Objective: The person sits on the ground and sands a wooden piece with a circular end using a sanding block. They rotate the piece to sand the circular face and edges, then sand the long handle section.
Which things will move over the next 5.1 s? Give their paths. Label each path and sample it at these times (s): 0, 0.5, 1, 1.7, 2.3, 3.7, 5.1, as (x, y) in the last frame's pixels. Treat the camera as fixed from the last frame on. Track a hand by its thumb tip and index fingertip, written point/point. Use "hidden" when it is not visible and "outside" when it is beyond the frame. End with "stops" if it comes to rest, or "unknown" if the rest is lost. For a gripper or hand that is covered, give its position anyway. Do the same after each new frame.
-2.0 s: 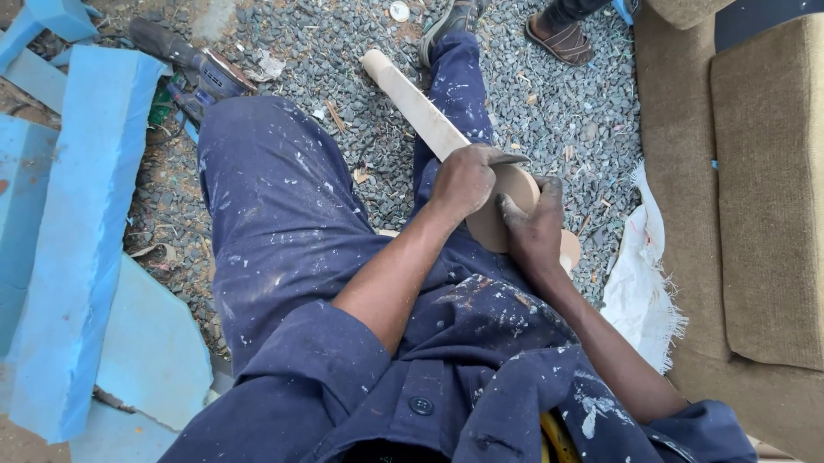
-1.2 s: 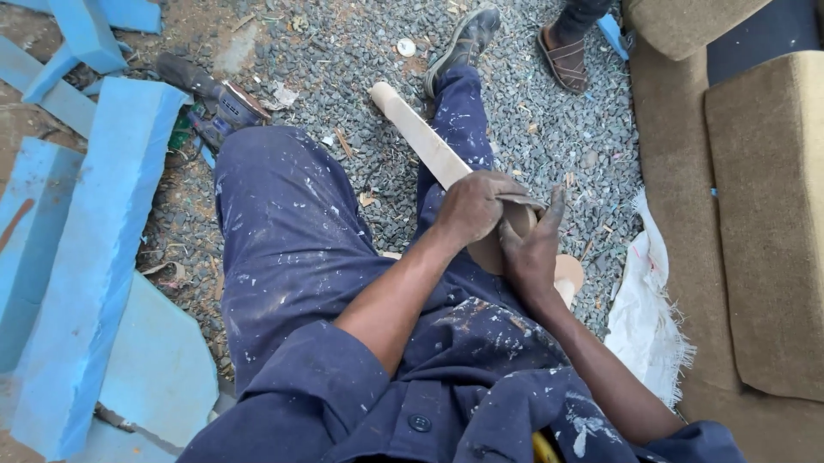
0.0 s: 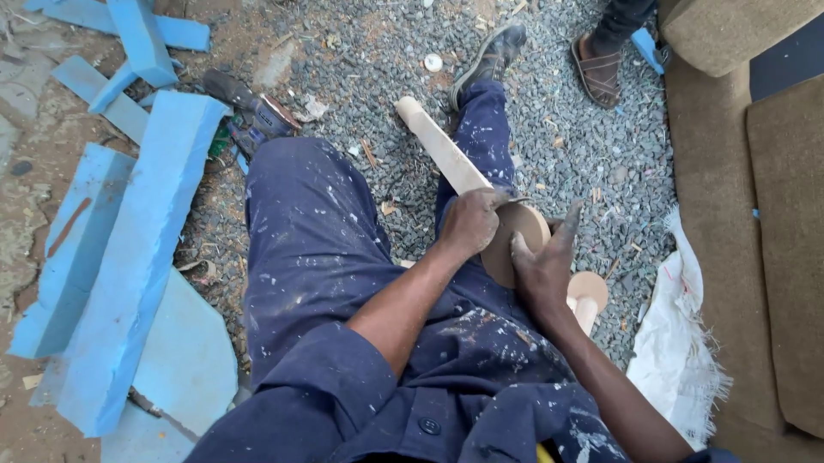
wooden piece with long handle and round end: (471, 181) (472, 169) (487, 187) (478, 170) (473, 174) (485, 187) (483, 183)
gray sanding block: (502, 199) (502, 182) (554, 212) (491, 181) (510, 184) (517, 216) (498, 198)
left hand: (490, 210)/(513, 205) (487, 197)/(498, 188) (516, 221)/(553, 195) (475, 204)/(488, 184) (496, 202)/(504, 192) (515, 235)/(504, 212) (494, 223)/(495, 219)
right hand: (518, 239)/(582, 205) (516, 224)/(579, 189) (521, 222)/(566, 190) (550, 228)/(558, 201) (532, 216)/(548, 195) (566, 203)/(560, 188) (565, 200)/(552, 190)

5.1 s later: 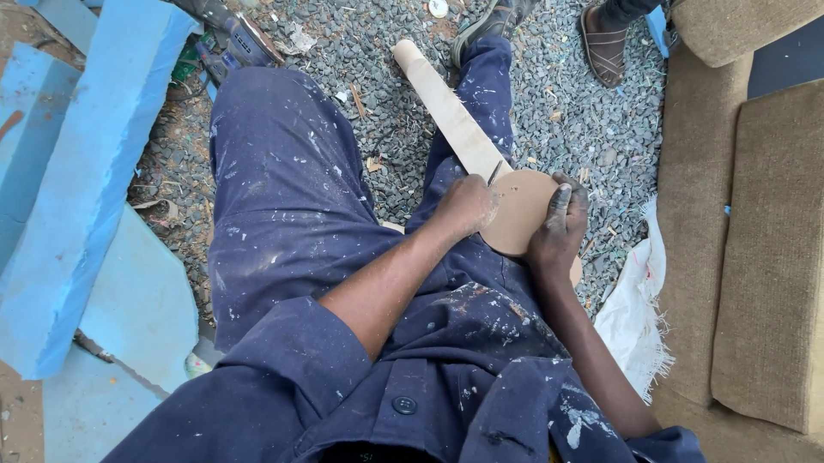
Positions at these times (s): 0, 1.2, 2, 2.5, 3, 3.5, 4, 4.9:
wooden piece with long handle and round end: (482, 157) (471, 148) (477, 152) (480, 155) (476, 154) (478, 158) (468, 144) (451, 154)
gray sanding block: (493, 175) (496, 160) (486, 170) (502, 174) (543, 171) (626, 180) (550, 213) (528, 269)
left hand: (485, 201)/(486, 198) (493, 177)/(492, 176) (490, 199)/(482, 202) (495, 198)/(492, 198) (534, 185)/(535, 172) (557, 217)/(544, 167) (495, 171)/(483, 172) (464, 170)/(474, 174)
right hand: (567, 186)/(554, 173) (554, 186)/(550, 174) (553, 186)/(552, 174) (562, 188)/(563, 172) (548, 183)/(551, 184) (631, 200)/(652, 192) (555, 224)/(569, 200) (557, 281)/(533, 246)

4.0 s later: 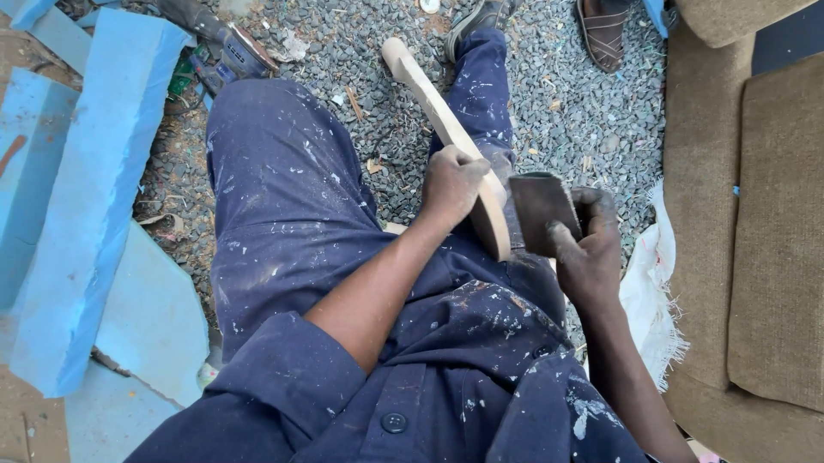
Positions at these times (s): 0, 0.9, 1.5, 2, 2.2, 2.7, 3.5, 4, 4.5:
wooden piece with long handle and round end: (461, 144) (445, 154) (454, 153) (456, 154) (457, 158) (456, 157) (459, 159) (466, 167) (465, 164)
gray sanding block: (545, 213) (523, 272) (507, 255) (509, 265) (495, 234) (508, 266) (549, 250) (474, 217) (471, 213)
left hand: (489, 171)/(478, 172) (459, 170)/(470, 174) (477, 169)/(475, 172) (483, 170)/(481, 176) (486, 168)/(484, 174) (495, 171)/(484, 177) (495, 177)/(485, 182) (485, 186)/(466, 193) (485, 190)/(466, 191)
right hand: (550, 224)/(564, 200) (553, 284)/(529, 248) (473, 247)/(521, 224) (477, 274)/(535, 257) (466, 228)/(521, 206) (486, 275)/(532, 259) (527, 235)/(579, 207) (462, 231)/(485, 203) (467, 234)/(480, 200)

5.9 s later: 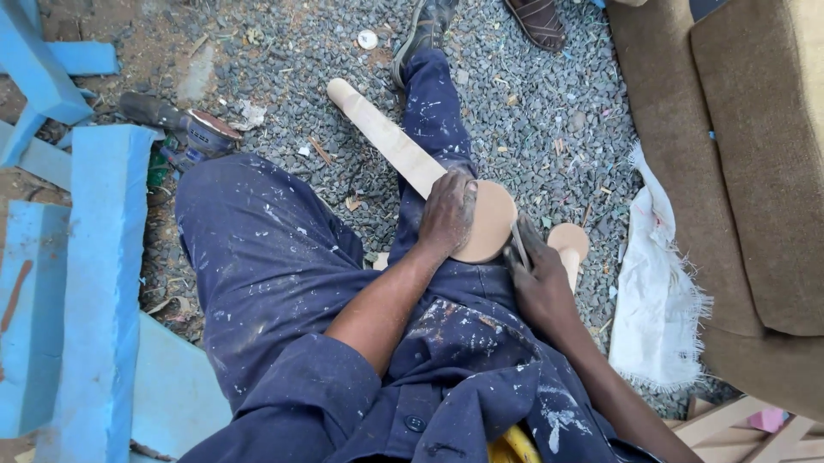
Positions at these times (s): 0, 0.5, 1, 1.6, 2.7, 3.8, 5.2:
gray sanding block: (520, 246) (516, 233) (521, 226) (507, 192) (491, 188) (526, 212) (517, 209)
left hand: (475, 183)/(473, 186) (466, 190)/(467, 193) (471, 194)/(444, 186) (461, 206)/(461, 194) (466, 193)/(446, 183) (469, 193)/(447, 183) (496, 178)/(489, 185)
right hand: (503, 250)/(518, 223) (515, 259)/(511, 223) (525, 247)/(518, 209) (519, 213)/(494, 180) (494, 201)/(482, 177) (526, 229)/(517, 198) (494, 220)/(488, 206)

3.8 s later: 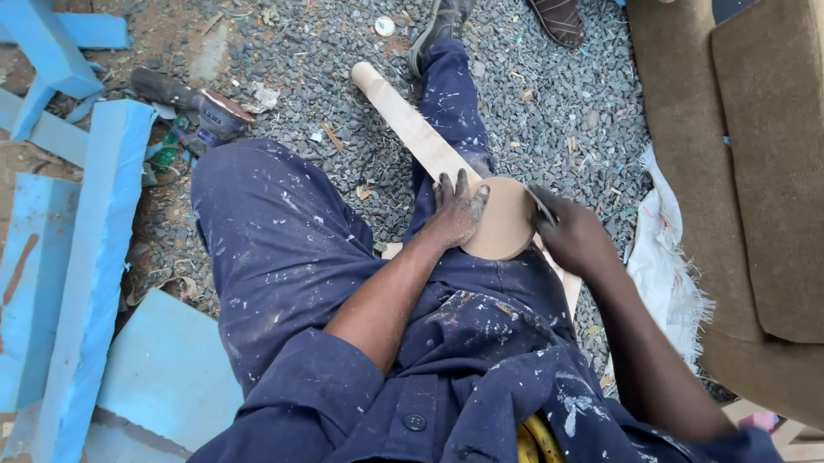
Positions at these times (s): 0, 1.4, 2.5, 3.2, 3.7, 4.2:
wooden piece with long handle and round end: (444, 165) (444, 165) (425, 106) (474, 104) (479, 97) (462, 104)
gray sanding block: (541, 206) (533, 201) (513, 133) (589, 140) (521, 175) (555, 164)
left hand: (483, 185)/(461, 174) (512, 170)/(504, 177) (406, 110)/(408, 128) (506, 156)/(512, 128) (517, 138)/(504, 118) (503, 152)/(504, 126)
right hand: (540, 223)/(533, 191) (509, 211)/(504, 197) (476, 163)/(514, 80) (588, 165)/(593, 102) (481, 196)/(520, 147) (536, 161)/(567, 123)

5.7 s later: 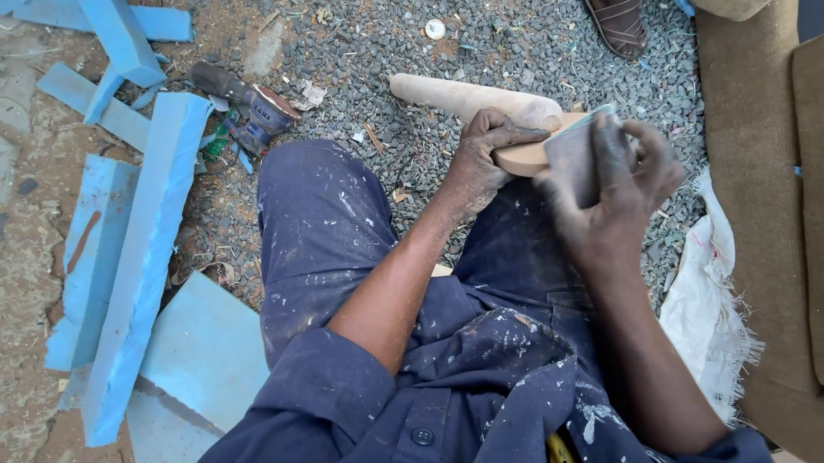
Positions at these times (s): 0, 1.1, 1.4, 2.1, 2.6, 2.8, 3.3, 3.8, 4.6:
wooden piece with long handle and round end: (506, 107) (497, 110) (498, 115) (502, 118) (505, 119) (510, 116) (507, 120) (503, 134) (481, 144)
gray sanding block: (583, 154) (617, 169) (603, 182) (612, 151) (594, 170) (551, 213) (676, 162) (588, 184) (518, 128)
left hand: (538, 168)/(543, 137) (521, 145)/(524, 105) (514, 132)/(525, 113) (529, 143)/(522, 118) (529, 141)/(533, 114) (521, 131)/(532, 107) (543, 144)/(523, 108) (538, 132)/(499, 119) (519, 145)/(464, 125)
right hand: (541, 176)/(597, 112) (596, 224)/(602, 161) (586, 244)/(589, 189) (598, 198)/(601, 128) (577, 199)/(585, 162) (531, 242)/(516, 205) (682, 206)/(673, 135) (562, 205)/(596, 145) (508, 123)/(506, 96)

